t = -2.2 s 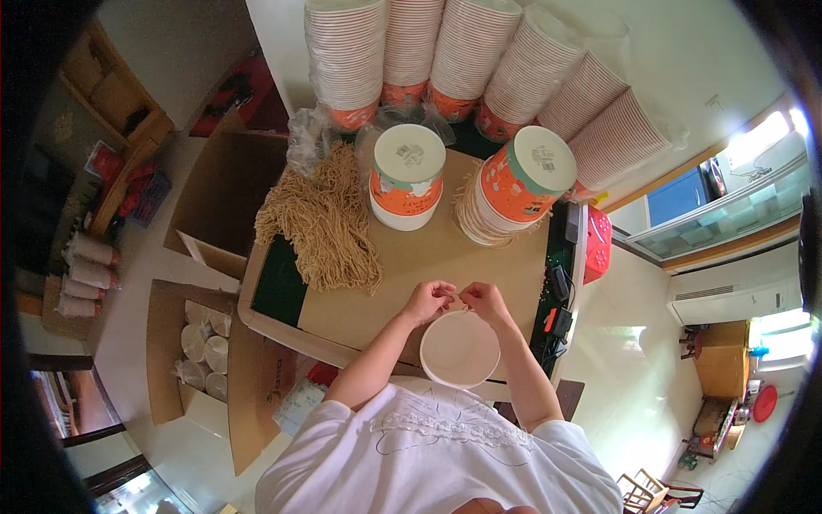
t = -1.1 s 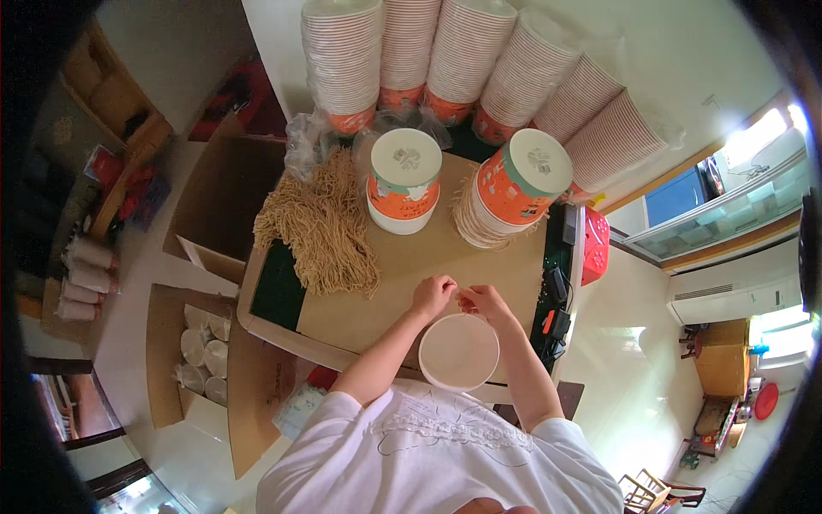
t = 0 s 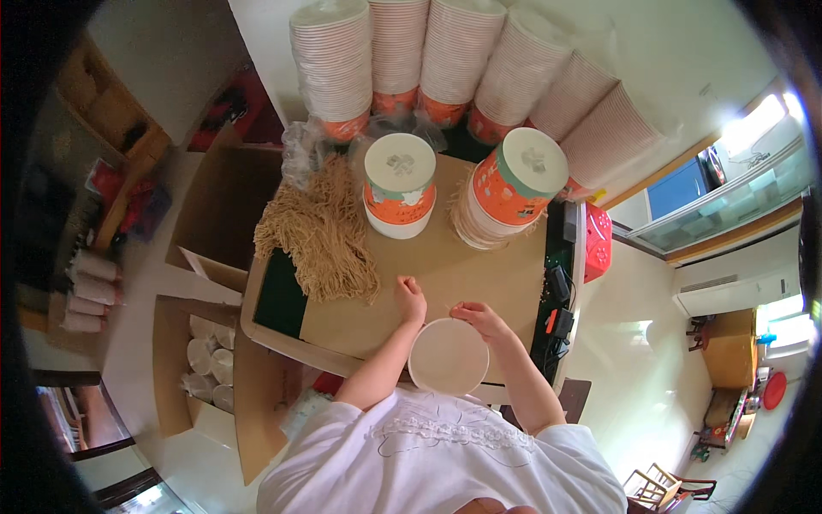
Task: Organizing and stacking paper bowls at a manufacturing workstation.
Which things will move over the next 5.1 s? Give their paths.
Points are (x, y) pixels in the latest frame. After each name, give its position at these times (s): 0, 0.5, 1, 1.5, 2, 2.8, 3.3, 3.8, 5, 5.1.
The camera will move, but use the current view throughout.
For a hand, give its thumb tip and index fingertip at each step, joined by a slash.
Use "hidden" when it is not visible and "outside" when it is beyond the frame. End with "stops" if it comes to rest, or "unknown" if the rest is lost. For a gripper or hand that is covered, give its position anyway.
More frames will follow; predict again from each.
paper bucket bowl with white interior: (448, 357) (449, 360) (452, 358) (451, 358) (449, 360) (446, 359) (440, 357) (435, 357) (412, 329) (415, 326)
tan twine handle string: (437, 307) (454, 313) (453, 315) (450, 310) (451, 317) (457, 313) (453, 315) (450, 313) (526, 333) (531, 338)
left hand: (412, 279)/(412, 280) (438, 321)/(452, 304) (447, 309)/(449, 309) (448, 301)/(449, 301) (444, 307)/(445, 303) (451, 313)/(448, 315) (450, 311)/(447, 312) (445, 314)/(442, 315) (379, 315)/(384, 298) (383, 307)/(389, 290)
right hand: (455, 310)/(452, 314) (457, 311)/(457, 310) (466, 304)/(468, 296) (452, 304)/(449, 311) (455, 319)/(454, 325) (463, 303)/(463, 306) (461, 300)/(461, 303) (457, 299)/(457, 302) (607, 316)/(604, 315) (606, 312)/(604, 310)

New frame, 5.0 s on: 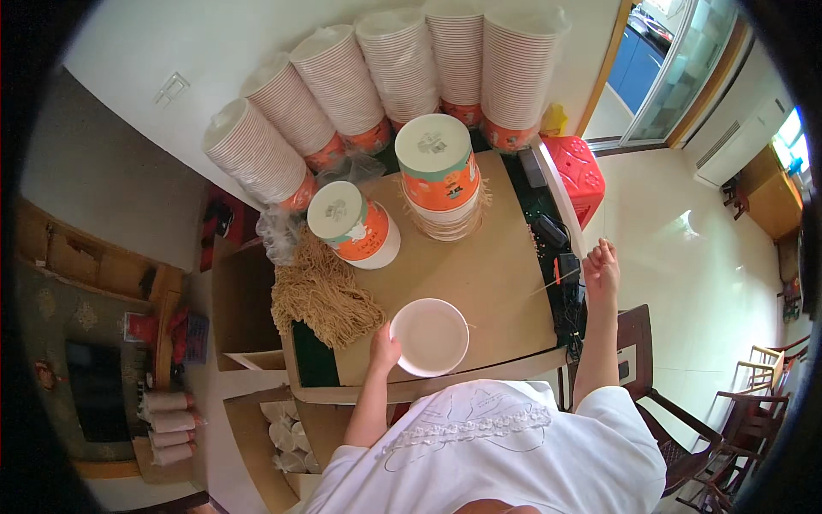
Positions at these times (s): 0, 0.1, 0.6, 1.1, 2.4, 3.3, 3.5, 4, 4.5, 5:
paper bucket bowl with white interior: (429, 338) (431, 334) (436, 326) (440, 324) (446, 322) (450, 324) (452, 323) (457, 320) (462, 317) (470, 341)
tan twine handle string: (530, 297) (532, 300) (543, 285) (470, 319) (419, 330) (414, 320) (415, 320) (471, 327) (424, 334) (444, 308)
left hand: (394, 338)/(393, 321) (395, 330)/(395, 312) (403, 315)/(406, 300) (428, 316)/(427, 304) (414, 328)/(417, 337) (406, 323)/(409, 312) (408, 324)/(410, 315) (414, 322)/(415, 321) (410, 313)/(410, 317) (431, 291)/(431, 292)
right hand: (605, 241)/(602, 242) (597, 239)/(595, 238) (618, 214)/(615, 211) (469, 305)/(469, 311) (423, 332)/(427, 332) unknown

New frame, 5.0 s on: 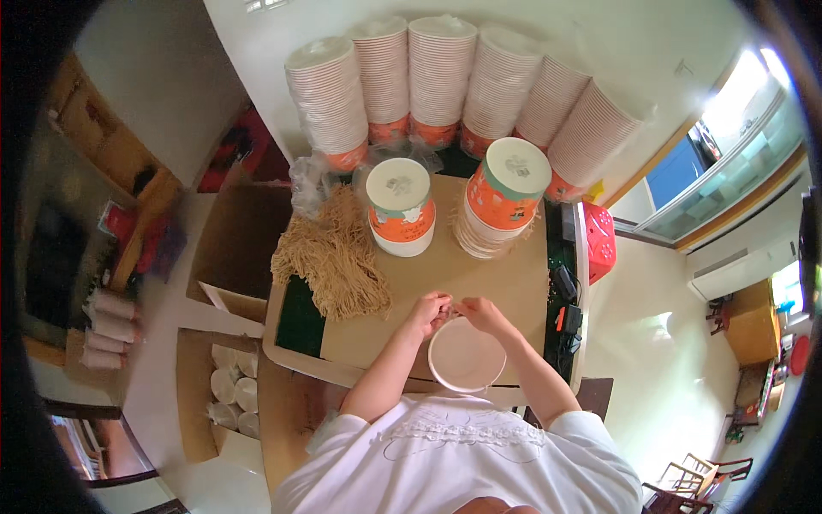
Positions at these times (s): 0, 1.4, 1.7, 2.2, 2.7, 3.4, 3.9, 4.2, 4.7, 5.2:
tan twine handle string: (455, 316) (461, 321) (459, 328) (459, 330) (459, 333) (456, 367) (457, 367) (457, 368) (458, 368) (452, 327)
left hand: (449, 296)/(449, 297) (457, 310)/(456, 312) (449, 319)/(445, 319) (451, 328)/(454, 324) (451, 322)/(453, 324) (449, 315)/(452, 317) (449, 317)/(452, 317) (451, 316)/(453, 316) (442, 317)/(445, 318) (444, 319)/(446, 319)

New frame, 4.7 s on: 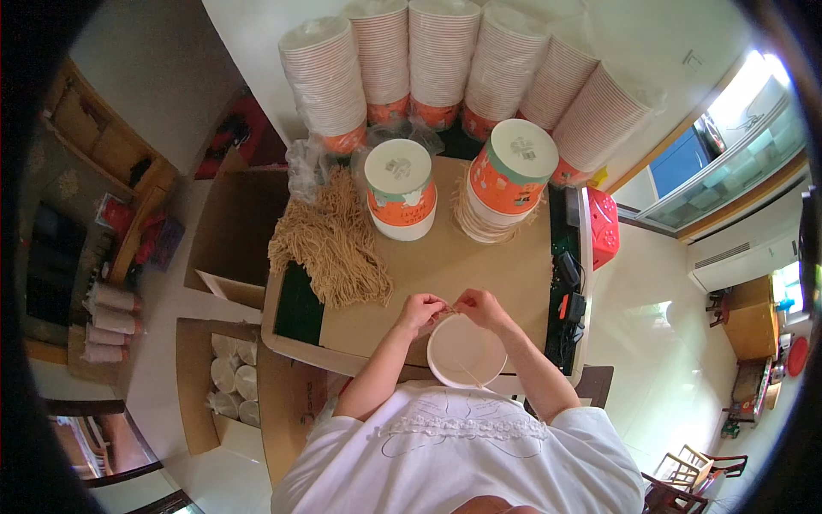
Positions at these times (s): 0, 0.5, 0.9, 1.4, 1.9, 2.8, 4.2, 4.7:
tan twine handle string: (459, 356) (453, 314) (454, 315) (454, 314) (454, 313) (459, 309) stops

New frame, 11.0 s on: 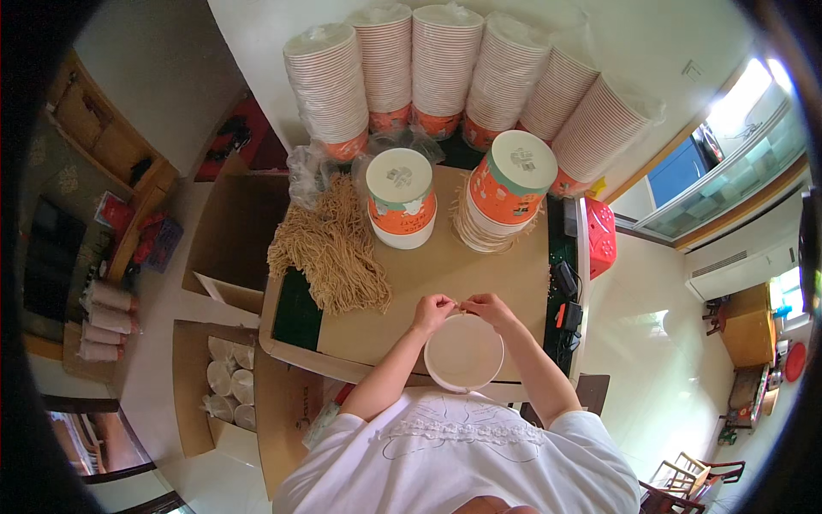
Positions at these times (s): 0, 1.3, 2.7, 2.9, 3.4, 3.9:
tan twine handle string: (461, 319) (461, 321) (456, 320) (458, 320) (460, 360) (457, 362)
left hand: (452, 304)/(453, 305) (453, 310)/(451, 311) (454, 301)/(452, 302) (455, 300)/(453, 302) (451, 302)/(449, 303) (434, 311)/(433, 314)
right hand: (464, 302)/(464, 309) (465, 314)/(464, 319) (456, 313)/(455, 319) (457, 313)/(457, 319) (473, 310)/(470, 314) (495, 307)/(495, 308)

